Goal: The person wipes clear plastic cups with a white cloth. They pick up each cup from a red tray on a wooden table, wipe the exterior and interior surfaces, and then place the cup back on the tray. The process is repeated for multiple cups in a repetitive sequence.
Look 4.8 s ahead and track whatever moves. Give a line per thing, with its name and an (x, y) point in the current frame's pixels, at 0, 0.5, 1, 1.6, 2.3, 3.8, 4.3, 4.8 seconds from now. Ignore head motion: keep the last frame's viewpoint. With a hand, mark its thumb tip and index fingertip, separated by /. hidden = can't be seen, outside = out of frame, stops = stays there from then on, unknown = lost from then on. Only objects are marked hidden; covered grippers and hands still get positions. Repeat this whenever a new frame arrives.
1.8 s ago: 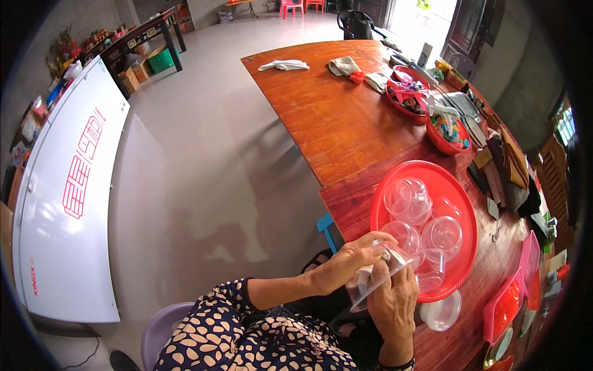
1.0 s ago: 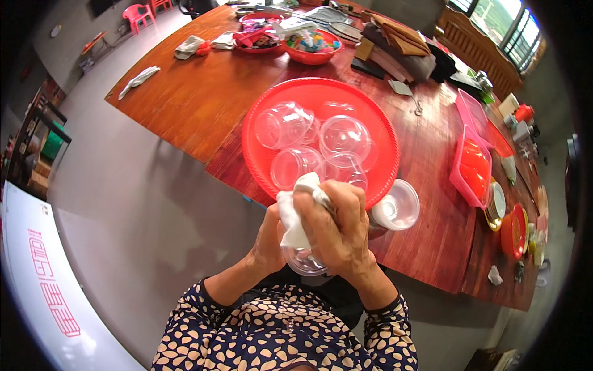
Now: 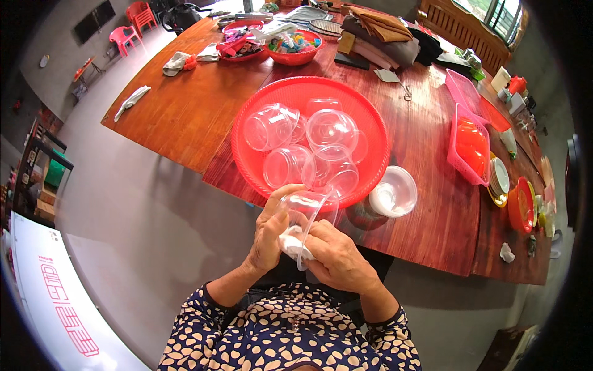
white cloth: (294, 243) (342, 254) (355, 246) (352, 244) (372, 265) (392, 239) (360, 246) (401, 225)
clear plastic cup: (308, 223) (286, 101) (315, 96) stops
clear plastic cup: (393, 192) (393, 192) (393, 192) (393, 192) (390, 189) (391, 225) (381, 228) (378, 244)
left hand: (280, 205)/(296, 184) (288, 90)/(269, 72) (331, 92)/(315, 74) (328, 89)/(310, 76) (375, 214)/(377, 208) (380, 248)/(388, 238) (362, 246)/(369, 235) (358, 266)/(369, 260)
right hand: (306, 256)/(295, 233) (347, 263)/(338, 245) (355, 252)/(351, 235) (355, 249)/(349, 233) (370, 270)/(371, 256) (394, 245)/(408, 226) (365, 256)/(373, 237) (394, 233)/(391, 215)

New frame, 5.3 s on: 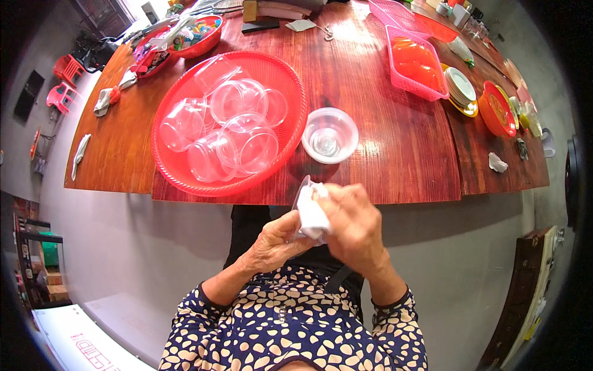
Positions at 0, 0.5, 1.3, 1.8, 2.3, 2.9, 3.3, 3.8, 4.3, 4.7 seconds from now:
white cloth: (312, 211) (296, 213) (316, 210) (330, 210) (309, 243) (303, 236) (336, 191) (308, 222) (320, 224) (329, 201)
clear plastic cup: (309, 206) (306, 197) (298, 203) (302, 201) (306, 195) (311, 203) (318, 227) (312, 227) (314, 238) (309, 230)
left hand: (311, 245)/(317, 224) (297, 228)/(300, 211) (289, 212)/(290, 210) (286, 206)/(290, 205) (291, 205)/(290, 201) (304, 235)/(305, 221) (314, 252)/(302, 251) (311, 250)/(319, 235) (317, 270)/(323, 234) (316, 266)/(309, 256)
right hand: (323, 218)/(319, 194) (306, 222)/(301, 201) (321, 217)/(325, 190) (329, 219)/(334, 191) (312, 245)/(311, 225) (317, 240)/(309, 224) (332, 204)/(326, 190) (324, 223)/(320, 208) (321, 230)/(319, 212) (323, 209)/(324, 190)

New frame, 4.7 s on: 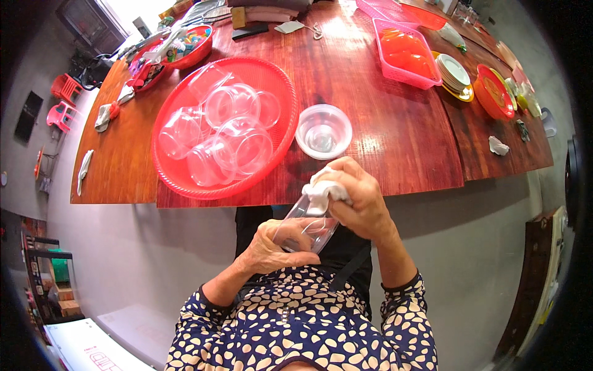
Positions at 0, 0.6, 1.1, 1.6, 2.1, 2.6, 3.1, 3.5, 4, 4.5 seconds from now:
white cloth: (323, 195) (273, 240) (323, 207) (318, 189) (328, 183) (297, 220) (335, 189) (284, 225) (328, 185) (272, 233)
clear plastic cup: (307, 225) (300, 203) (290, 214) (303, 221) (302, 214) (299, 206) (307, 225) (304, 220) (301, 214) hidden
left hand: (316, 261)/(308, 251) (301, 239)/(301, 220) (300, 265)/(286, 254) (309, 261)/(300, 251) (313, 254)/(308, 241) (311, 252)/(307, 230) (303, 283)/(304, 261) (307, 252)/(307, 227) (308, 261)/(298, 253) (298, 253)/(296, 224)
right hand: (318, 203)/(317, 184) (286, 247)/(279, 226) (314, 207)/(306, 199) (314, 196)/(309, 177) (328, 197)/(323, 174) (304, 225)/(300, 205) (332, 195)/(326, 181) (294, 234)/(286, 217) (322, 184)/(315, 175) (283, 237)/(276, 218)

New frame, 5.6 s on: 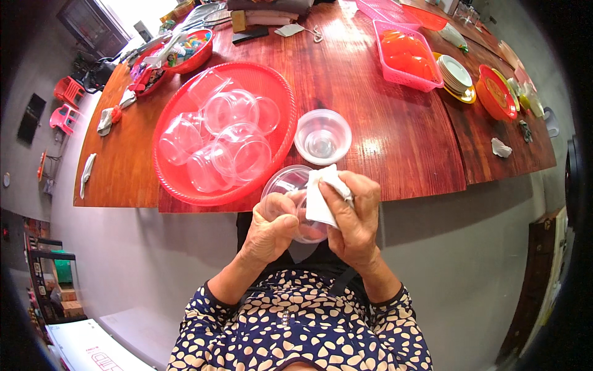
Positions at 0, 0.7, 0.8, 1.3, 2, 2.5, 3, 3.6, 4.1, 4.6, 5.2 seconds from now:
white cloth: (324, 195) (313, 176) (304, 178) (385, 197) (334, 222) (292, 248) (281, 202) (279, 196) (278, 254) (269, 239) (273, 235)
clear plastic cup: (296, 203) (310, 204) (307, 206) (310, 199) (313, 195) (291, 216) (290, 217) (286, 218) (289, 229) (288, 225) (288, 219)
left hand: (289, 216)/(292, 214) (289, 204)/(319, 202) (279, 200)/(316, 203) (333, 230)/(326, 224) (311, 238)/(302, 198) (245, 193)/(283, 177) (247, 189)/(278, 177) (238, 201)/(272, 181) (250, 191)/(289, 186) (245, 189)/(288, 188) (250, 195)/(284, 179)
right hand: (324, 211)/(323, 184) (319, 192)/(314, 168) (312, 195)/(308, 168) (380, 217)/(392, 182) (326, 235)/(326, 218) (303, 268)/(283, 247) (297, 225)/(289, 201) (286, 221)/(283, 190) (302, 269)/(282, 259) (287, 253)/(276, 241) (290, 252)/(271, 235)

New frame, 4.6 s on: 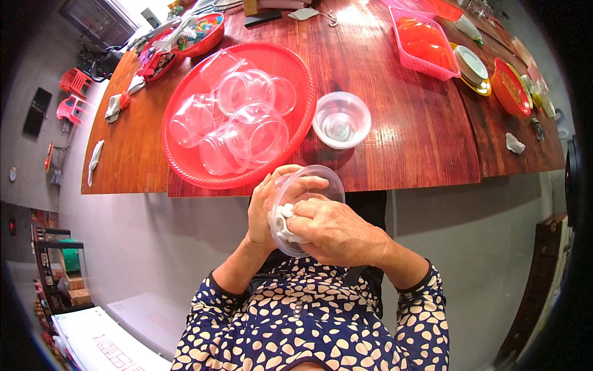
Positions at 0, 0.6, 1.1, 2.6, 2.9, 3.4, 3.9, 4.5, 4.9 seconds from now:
white cloth: (285, 224) (291, 221) (296, 192) (321, 187) (309, 194) (319, 184) (305, 183) (305, 217) (302, 217)
clear plastic cup: (306, 210) (307, 204) (309, 224) (305, 213) (306, 216) (297, 194) (310, 210) (293, 186) (299, 199)
left hand: (261, 172)/(306, 171) (267, 178)/(302, 161) (267, 177)/(303, 166) (304, 232)/(292, 167) (264, 175)/(307, 162) (276, 194)/(283, 150) (281, 182)/(306, 165) (260, 180)/(283, 148) (271, 185)/(293, 158)
right hand: (304, 240)/(293, 227) (308, 238)/(288, 220) (302, 202)/(292, 177) (312, 190)/(320, 170) (313, 189)/(315, 166) (304, 183)/(312, 166) (305, 178)/(318, 141) (323, 218)/(319, 186) (309, 209)/(301, 186)

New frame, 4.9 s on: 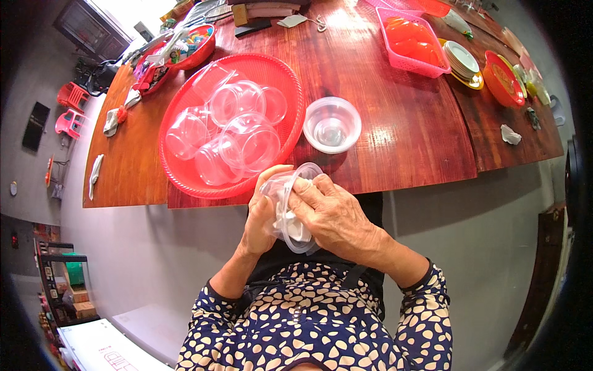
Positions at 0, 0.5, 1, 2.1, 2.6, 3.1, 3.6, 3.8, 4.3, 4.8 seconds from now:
white cloth: (296, 223) (288, 222) (323, 264) (323, 246) (330, 233) (334, 226) (359, 223) (366, 224) (383, 210) (369, 145)
clear plastic cup: (292, 206) (303, 177) (297, 206) (217, 179) (178, 131) stops
clear plastic cup: (332, 124) (332, 124) (332, 124) (332, 124) (332, 124) (332, 124) (330, 124) (330, 122) (333, 108) (338, 162)
left hand: (262, 194)/(284, 165) (288, 195)/(295, 166) (255, 177)/(305, 173) (199, 171)/(196, 150) (193, 125)/(155, 113) (199, 117)/(160, 100) (335, 157)/(334, 140) (343, 150)/(337, 148) (347, 129)/(344, 123) (350, 171)/(353, 162)
right hand: (302, 215)/(293, 193) (282, 230)/(283, 183) (334, 263)/(315, 241) (326, 253)/(317, 227) (331, 237)/(326, 221) (335, 233)/(328, 208) (359, 224)/(357, 201) (367, 225)/(364, 205) (383, 206)/(394, 178) (357, 161)/(383, 127)

